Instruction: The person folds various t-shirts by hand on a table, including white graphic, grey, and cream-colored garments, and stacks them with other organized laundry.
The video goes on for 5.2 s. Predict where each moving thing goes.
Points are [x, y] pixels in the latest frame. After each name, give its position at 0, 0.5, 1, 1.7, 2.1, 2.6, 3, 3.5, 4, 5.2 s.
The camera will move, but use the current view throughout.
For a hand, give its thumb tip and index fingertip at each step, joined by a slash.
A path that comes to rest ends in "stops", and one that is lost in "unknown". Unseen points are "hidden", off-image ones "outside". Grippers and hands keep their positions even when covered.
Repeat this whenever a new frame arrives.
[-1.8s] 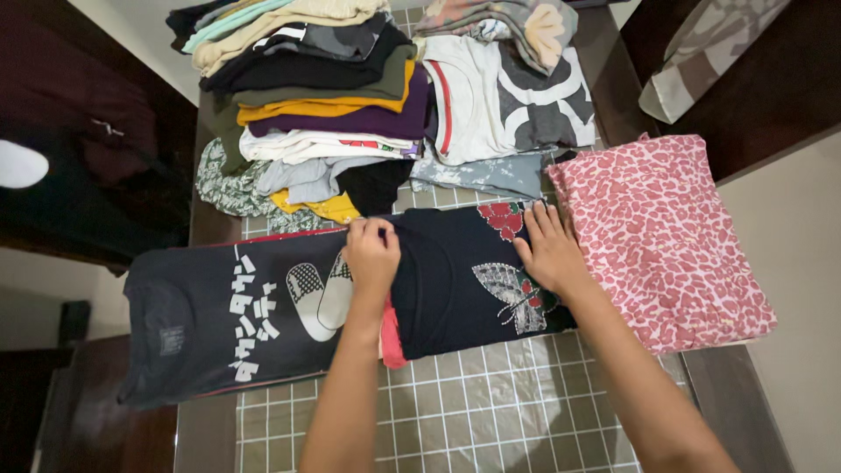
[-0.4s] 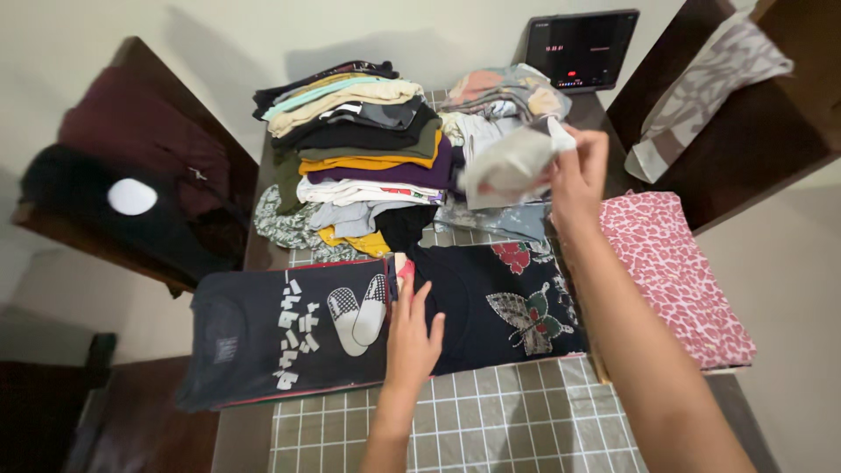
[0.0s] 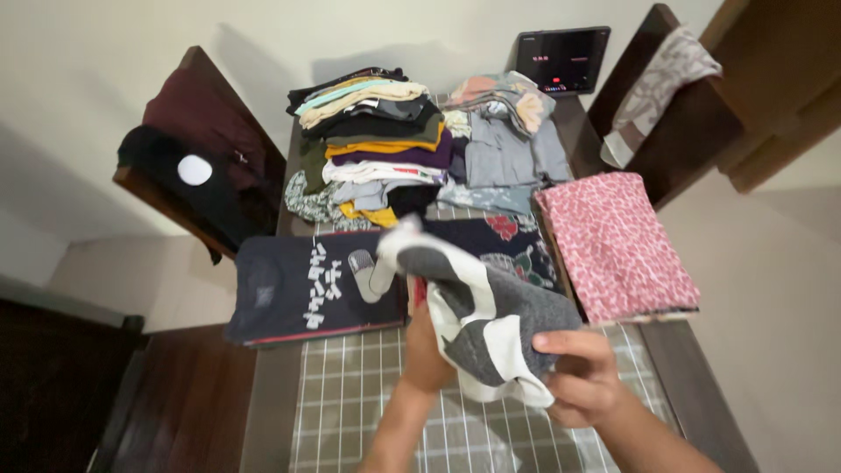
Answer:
white t-shirt with grey graphic and red collar trim: [484, 315] outside outside outside outside outside [506, 468] [490, 439] [478, 452] [469, 455]
left hand: [476, 321]/[456, 286] [423, 422]/[458, 419] [363, 466]/outside outside outside outside [318, 365]/[279, 336] outside outside outside
right hand: [538, 382]/[542, 377] outside/[491, 420] outside/[517, 472] outside outside/[608, 440] outside [705, 343]/[722, 316] outside outside outside

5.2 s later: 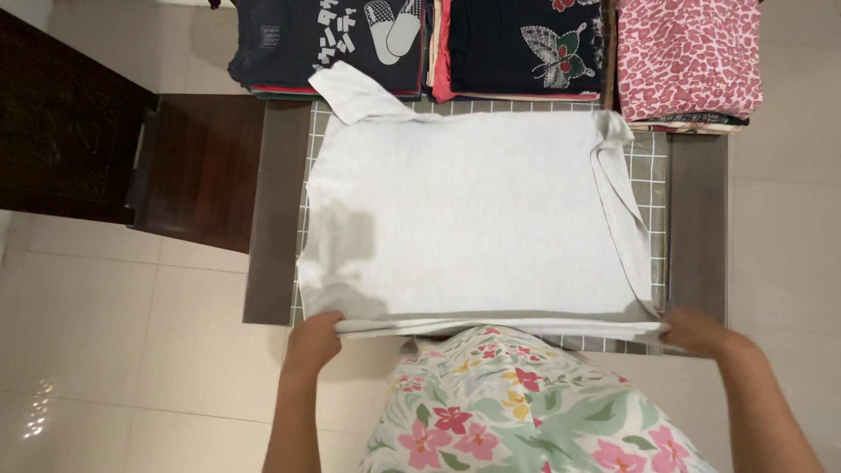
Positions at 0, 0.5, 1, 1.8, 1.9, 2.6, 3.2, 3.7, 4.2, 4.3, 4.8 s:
white t-shirt with grey graphic and red collar trim: [473, 217] [502, 68] [521, 114] [499, 191] [498, 190] [500, 178] [506, 172] [513, 171] [515, 179] [516, 180] [503, 177]
left hand: [330, 330]/[341, 315] [208, 39]/outside [246, 145]/[230, 137] [326, 313]/[341, 300] [324, 307]/[335, 291] [336, 247]/[318, 245] [318, 246]/[314, 244] [326, 255]/[317, 247] [369, 239]/[338, 219] [404, 242]/[371, 215] [339, 256]/[314, 234]
right hand: [658, 334]/[656, 330] outside/[836, 108] outside [665, 319]/[670, 323] [671, 317]/[667, 317] [647, 272]/[659, 278] [672, 269]/[677, 270] [671, 274]/[684, 276] [624, 253]/[642, 232] [598, 247]/[620, 225] [636, 225]/[665, 216]

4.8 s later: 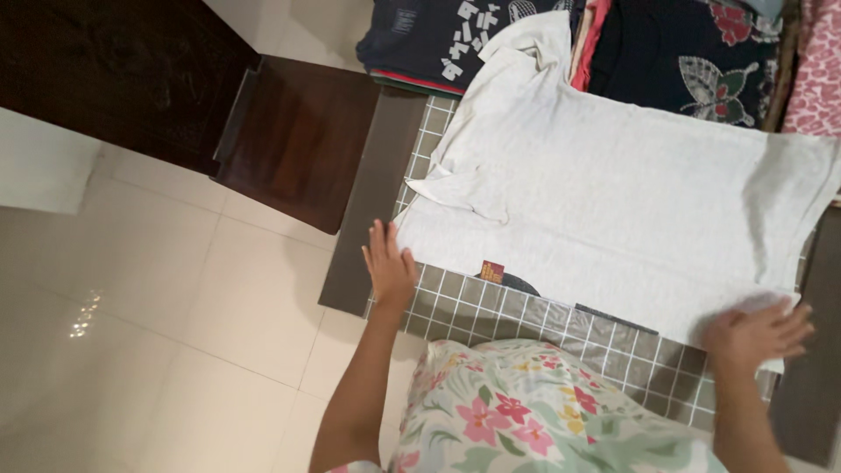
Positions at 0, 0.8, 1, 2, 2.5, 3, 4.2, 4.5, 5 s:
white t-shirt with grey graphic and red collar trim: [605, 210] [605, 198] [602, 200] [627, 209] [602, 209] [602, 212] [592, 246] [595, 252] [603, 252]
left hand: [412, 250]/[394, 223] [427, 191]/[426, 178] [423, 205]/[426, 196] [504, 247]/[519, 217] [508, 82]/[491, 50] [492, 63]/[488, 51] [434, 218]/[439, 203] [426, 212]/[433, 201] [414, 219]/[426, 199]
right hand: [744, 296]/[780, 294] [488, 184]/[490, 168] [500, 198]/[507, 181] [571, 237]/[574, 206] [813, 177]/outside [832, 165]/[840, 156] [779, 302]/[782, 299] [788, 307]/[791, 306] [749, 305]/[739, 291]

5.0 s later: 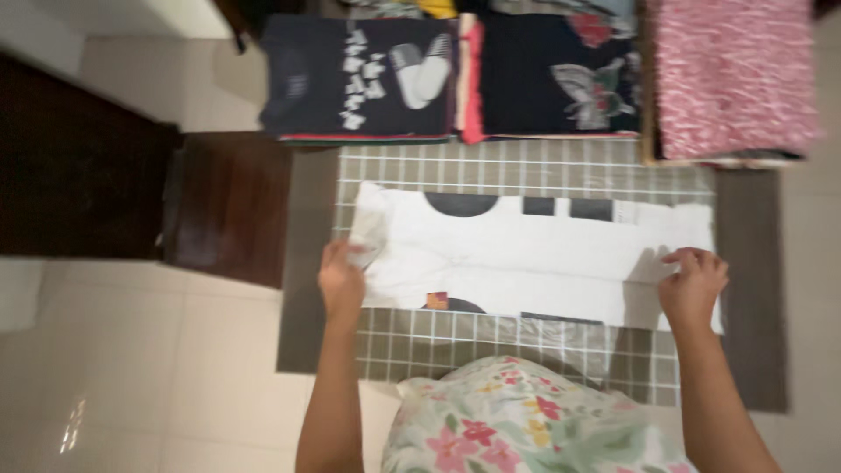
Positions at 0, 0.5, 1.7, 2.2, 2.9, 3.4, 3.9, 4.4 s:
white t-shirt with grey graphic and red collar trim: [532, 259] [530, 258] [521, 250] [519, 251] [521, 249] [525, 250] [518, 247] [503, 251]
left hand: [350, 269]/[357, 247] [375, 192]/[355, 184] [379, 259]/[369, 247] [378, 278]/[370, 267] [374, 258]/[369, 246] [369, 225]/[343, 208] [439, 256]/[435, 218] [484, 236]/[486, 212]
right hand: [675, 276]/[663, 265] [469, 269]/[451, 245] [456, 266]/[439, 242] [406, 260]/[400, 241] [432, 256]/[436, 245] [437, 248]/[439, 219] [501, 241]/[499, 213] [664, 234]/[677, 210]

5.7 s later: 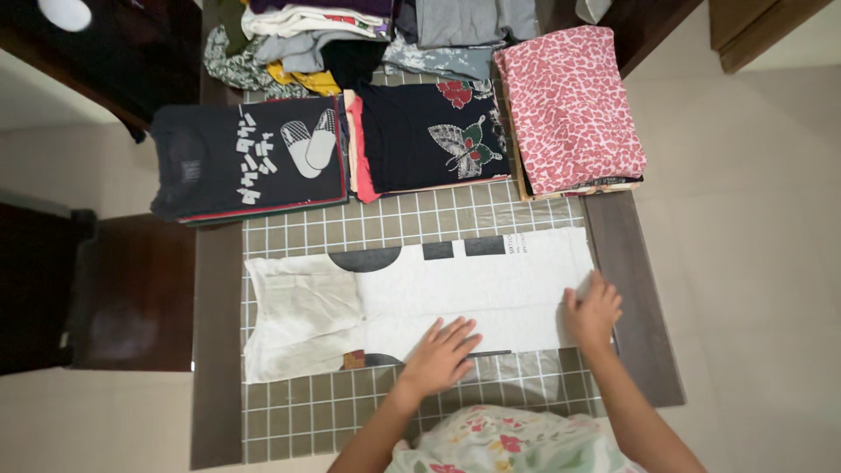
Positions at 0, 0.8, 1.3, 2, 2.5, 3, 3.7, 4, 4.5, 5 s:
white t-shirt with grey graphic and red collar trim: [420, 302] [375, 308] [340, 313] [336, 318] [336, 319] [360, 252] [396, 282] [411, 296] [409, 300] [407, 293]
left hand: [469, 364]/[476, 332] [270, 286]/[299, 275] [290, 306]/[283, 292] [270, 297]/[251, 270] [268, 287]/[263, 272] [270, 319]/[270, 315] [330, 326]/[315, 324] [337, 336]/[322, 338] [339, 265]/[324, 263] [335, 260]/[313, 247]
right hand: [566, 293]/[596, 271] [449, 279]/[461, 261] [346, 316]/[355, 281] [394, 269]/[395, 242] [404, 266]/[408, 254] [478, 302]/[478, 299] [467, 297]/[489, 277] [486, 309]/[501, 286] [467, 248]/[481, 241] [467, 238]/[470, 233]

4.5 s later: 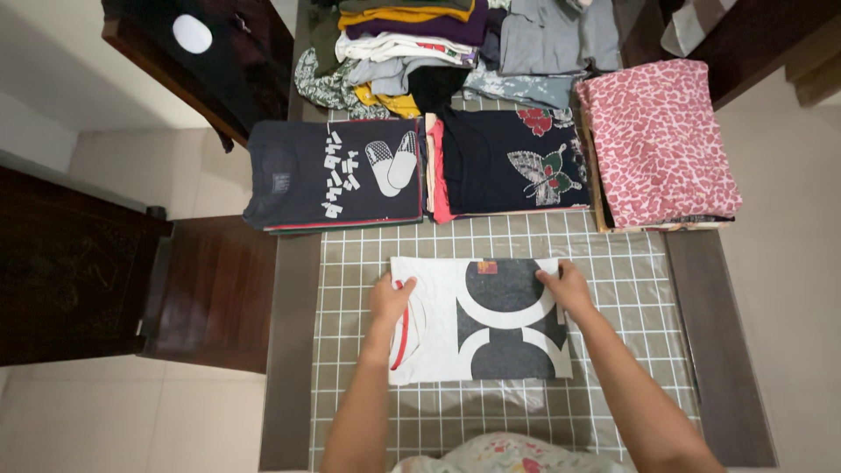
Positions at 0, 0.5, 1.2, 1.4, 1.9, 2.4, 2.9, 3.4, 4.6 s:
white t-shirt with grey graphic and red collar trim: [478, 319] [479, 312] [480, 309] [463, 300] [330, 204] [323, 161] [324, 161] [328, 166] [319, 165]
left hand: [413, 279]/[397, 275] [411, 273]/[389, 258] [412, 279]/[416, 263] [389, 279]/[383, 266] [224, 213]/[216, 203] [242, 108]/[238, 104] [248, 102]/[242, 97] [251, 107]/[246, 104] [254, 141]/[238, 135]
right hand: [539, 272]/[553, 266] [545, 262]/[546, 257] [554, 263]/[557, 254] [550, 251]/[552, 243] [445, 184]/[443, 178] [403, 117]/[404, 116] [395, 111]/[401, 111] [396, 116]/[404, 116] [388, 146]/[404, 137]

